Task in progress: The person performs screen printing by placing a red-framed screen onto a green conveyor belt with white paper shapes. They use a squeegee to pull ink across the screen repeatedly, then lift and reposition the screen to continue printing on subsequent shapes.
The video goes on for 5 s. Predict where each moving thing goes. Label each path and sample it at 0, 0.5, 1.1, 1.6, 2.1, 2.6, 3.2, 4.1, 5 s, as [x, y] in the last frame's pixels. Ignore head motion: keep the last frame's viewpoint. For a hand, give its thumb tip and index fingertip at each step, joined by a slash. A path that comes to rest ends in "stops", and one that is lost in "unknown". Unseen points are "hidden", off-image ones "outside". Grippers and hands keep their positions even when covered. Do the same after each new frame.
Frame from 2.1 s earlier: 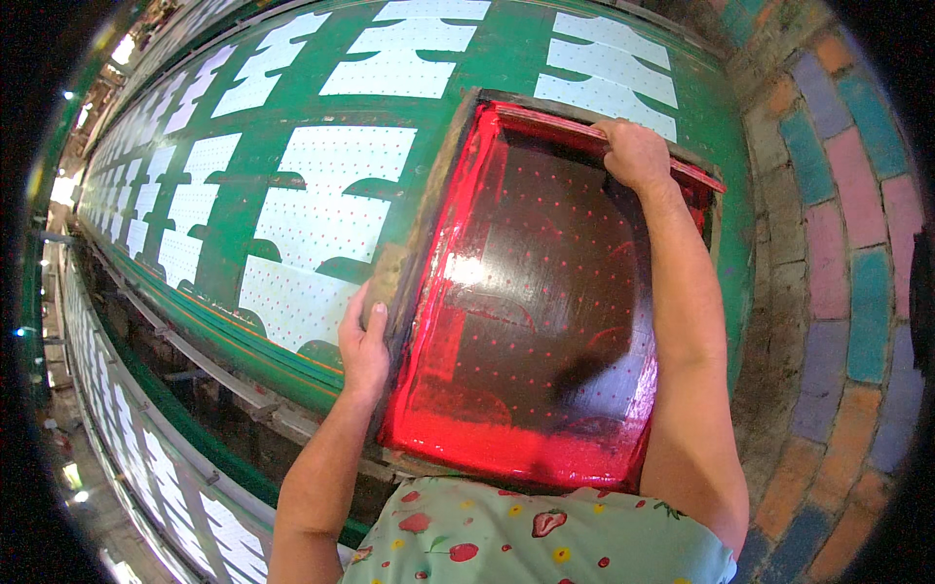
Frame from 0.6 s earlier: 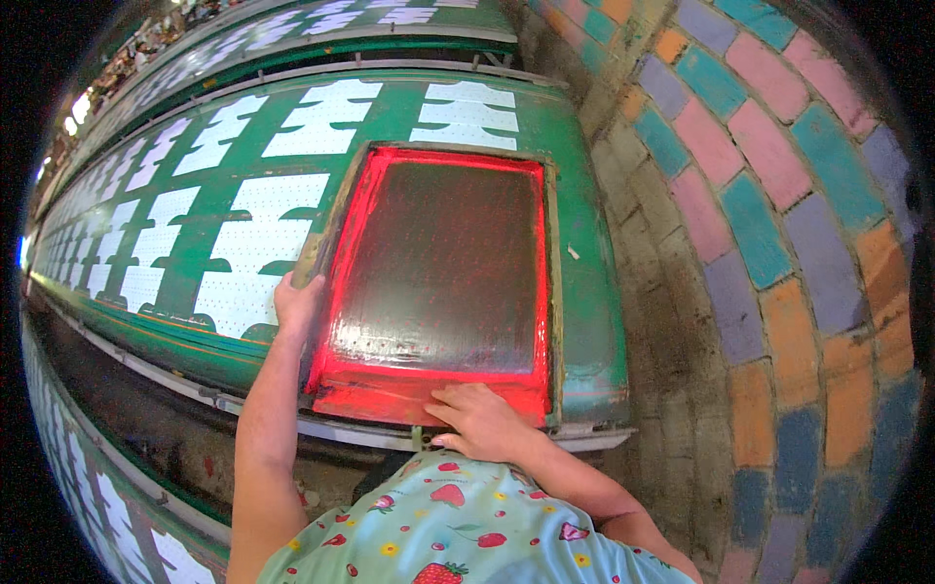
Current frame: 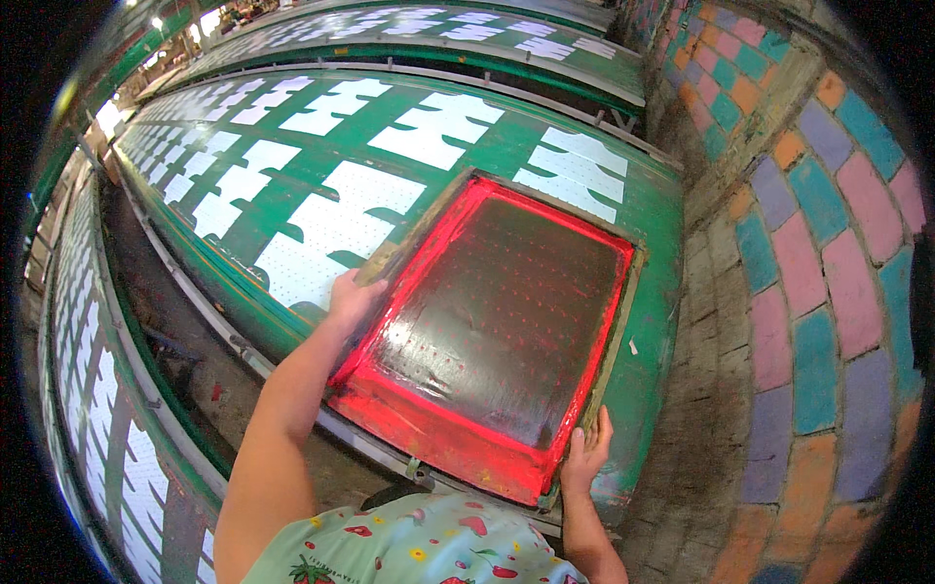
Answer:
wooden printing screen with red border: [497, 324] [507, 325] [629, 380] [692, 404] [659, 321] [645, 232] [630, 187] [637, 157] [638, 196]
left hand: [385, 284]/[375, 274] [378, 280]/[374, 273] [497, 350]/[489, 335] [572, 408]/[558, 390] [539, 376]/[513, 364] [562, 300]/[543, 294] [623, 283]/[608, 286] [693, 242]/[687, 255] [714, 247]/[720, 260]
right hand: [576, 428]/[601, 406] [614, 436]/[613, 403] [725, 457]/[721, 429] [773, 446]/[766, 419] [755, 338]/[740, 313] [734, 230]/[712, 216] [684, 154]/[661, 148] [648, 107]/[631, 110] [589, 133]/[578, 146]

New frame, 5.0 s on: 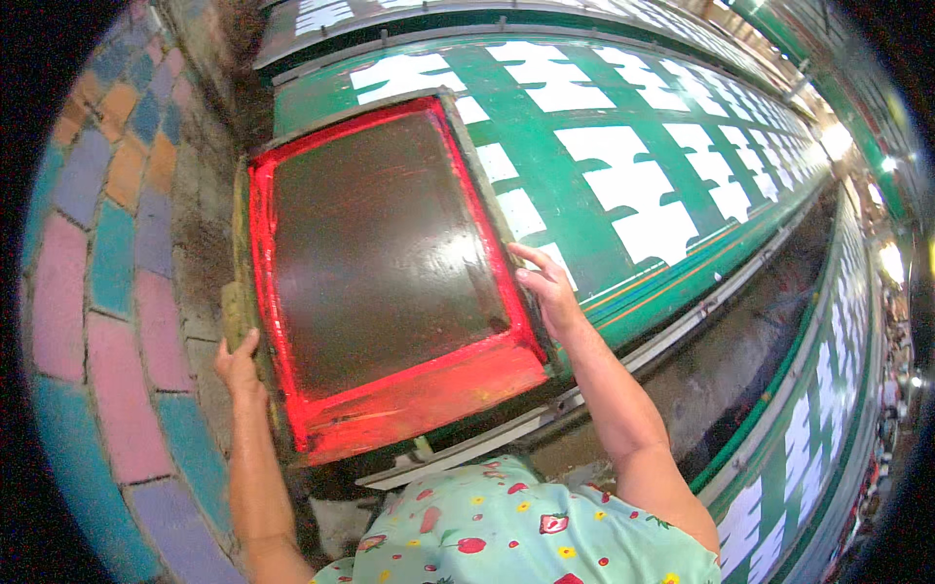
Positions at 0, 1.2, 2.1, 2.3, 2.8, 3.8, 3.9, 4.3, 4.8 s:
wooden printing screen with red border: [383, 270] [468, 254] stops
red-stained wooden squeegee: [427, 404] [427, 404] [538, 363] [542, 382] [511, 320] [434, 142] [435, 140] [465, 204] [532, 350]
left hand: [251, 332]/[239, 326] [353, 322]/[337, 315] [338, 255]/[334, 265] [336, 255]/[333, 260] [334, 265]/[326, 263] [326, 285]/[318, 275] [325, 285]/[318, 275] [325, 276]/[320, 267] [330, 260]/[321, 259]
right hand: [519, 274]/[509, 246] [569, 371]/[559, 347] [559, 363]/[531, 352] [557, 381]/[530, 366] [520, 320]/[495, 309] [439, 140]/[423, 137] [440, 142]/[429, 139] [475, 207]/[462, 202] [540, 359]/[522, 348]

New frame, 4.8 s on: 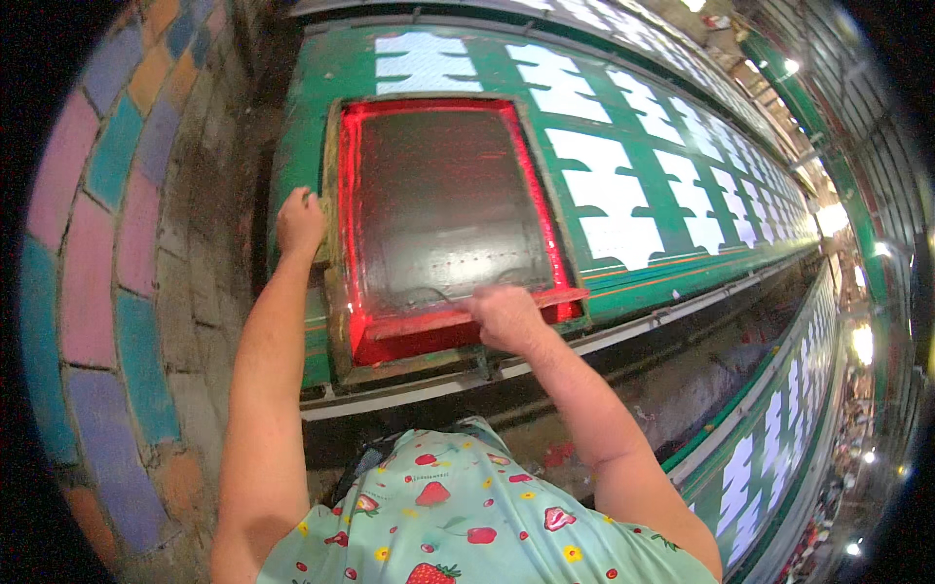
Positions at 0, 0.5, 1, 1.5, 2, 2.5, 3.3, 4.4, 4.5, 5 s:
wooden printing screen with red border: [444, 222] [442, 220] [453, 220] [447, 221] [467, 208] [574, 199] [601, 206] stops
red-stained wooden squeegee: [479, 312] [483, 338] [483, 338] [483, 338] [483, 338] [483, 338] [483, 338] [657, 289] [657, 290] [620, 212]
left hand: [312, 193]/[305, 192] [322, 234]/[303, 236] [304, 246]/[289, 248] [307, 257]/[294, 256] [305, 239]/[295, 238] [471, 212]/[454, 209] [536, 217]/[518, 216] [538, 209]/[515, 202] [539, 210]/[517, 201] [530, 218]/[512, 208]
right hand: [485, 322]/[470, 308] [470, 381]/[464, 339] [563, 285]/[570, 260] [557, 273]/[561, 244] [572, 255]/[571, 236] [652, 244]/[650, 231] [674, 250]/[673, 238] [660, 296]/[646, 285] [658, 296]/[645, 283] [626, 216]/[614, 205]

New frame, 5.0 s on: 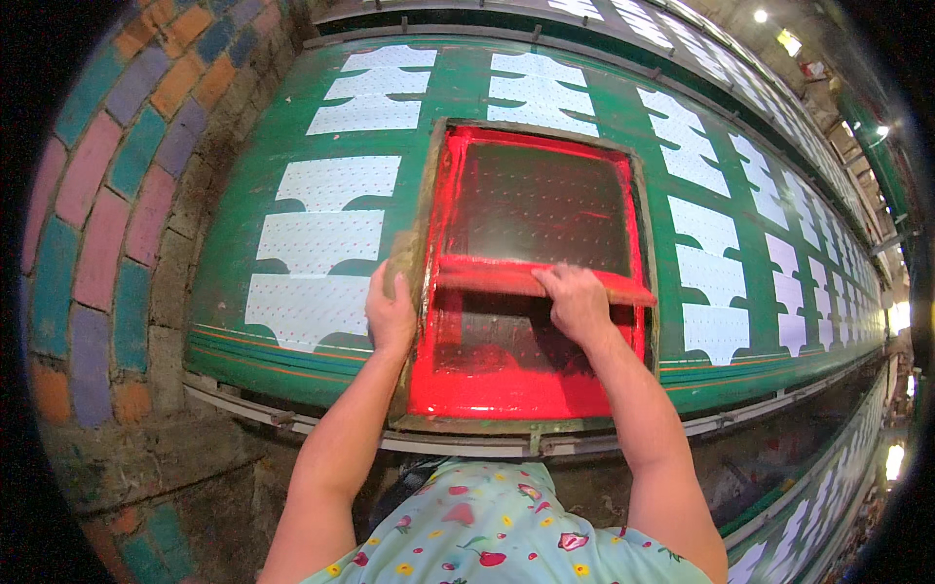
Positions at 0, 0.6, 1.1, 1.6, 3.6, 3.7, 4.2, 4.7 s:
wooden printing screen with red border: [532, 270] [532, 270] [532, 270] [532, 270] [544, 277] [550, 275] [632, 272] [690, 288]
red-stained wooden squeegee: [546, 283] [546, 150] [547, 171] [548, 336] [559, 418] stops
left hand: [399, 275]/[387, 260] [388, 288]/[377, 274] [389, 287]/[378, 272] [396, 269]/[388, 256] [374, 274]/[365, 269] [372, 274]/[365, 269] [501, 270]/[490, 264] [614, 294]/[604, 287]
right hand: [556, 291]/[540, 273] [555, 153]/[539, 143] [555, 176]/[543, 168] [560, 345]/[546, 329] [638, 350]/[651, 317] [644, 352]/[656, 319] [713, 337]/[722, 309] [748, 350]/[754, 327]

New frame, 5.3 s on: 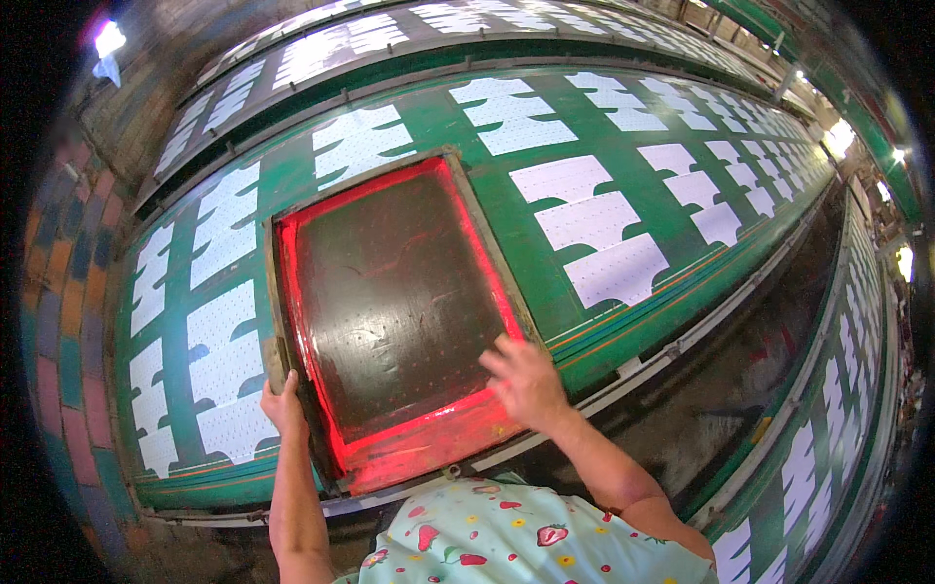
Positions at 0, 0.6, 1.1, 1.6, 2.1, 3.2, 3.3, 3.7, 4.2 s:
red-stained wooden squeegee: [441, 444] [438, 424] [436, 413] [443, 417] [445, 427] [441, 438] [439, 442] [433, 457] [442, 430]
left hand: [292, 372]/[286, 370] [301, 363]/[292, 360] [291, 350]/[277, 347] stops
right hand: [496, 386]/[491, 361] [447, 440]/[425, 426] [434, 433]/[434, 427] [445, 434]/[438, 429] [443, 442]/[435, 433] [448, 440]/[437, 431] [454, 446]/[439, 432] [542, 424]/[522, 394] [448, 437]/[443, 428]

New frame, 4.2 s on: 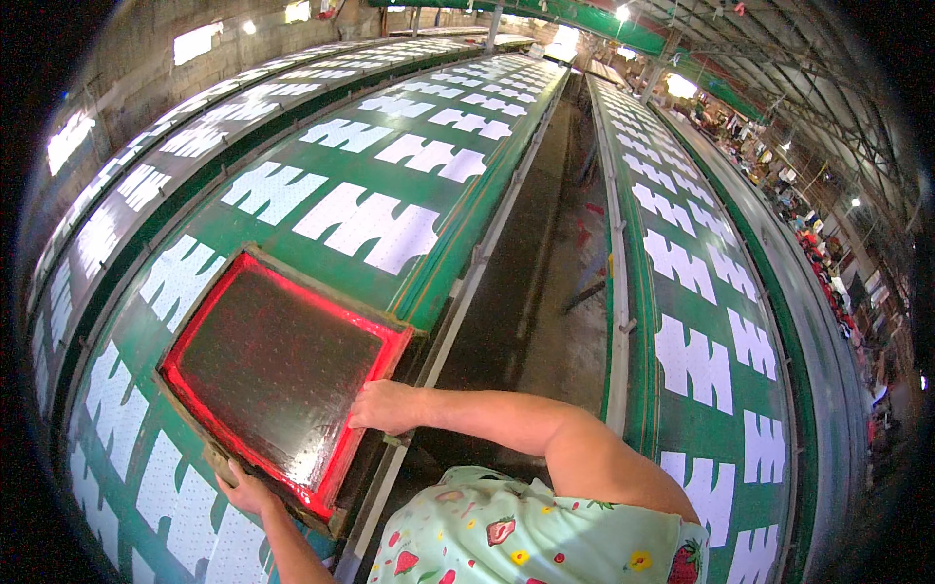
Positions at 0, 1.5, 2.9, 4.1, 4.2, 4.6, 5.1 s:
wooden printing screen with red border: [278, 380] [278, 380] [279, 382] [289, 376] [288, 370] [304, 322] [364, 251]
red-stained wooden squeegee: [362, 416] [207, 305] [366, 427] [380, 422] stops
left hand: [229, 459]/[218, 467] [245, 487]/[233, 487] [229, 463]/[224, 472] [238, 487]/[234, 491] [235, 488]/[232, 492] [238, 429]/[234, 436] [312, 324]/[303, 330]
right hand: [375, 426]/[366, 423] [214, 304]/[202, 312] [374, 472]/[357, 442] [386, 329]/[369, 313] [385, 324]/[367, 310] [399, 271]/[388, 263] [450, 220]/[440, 213]

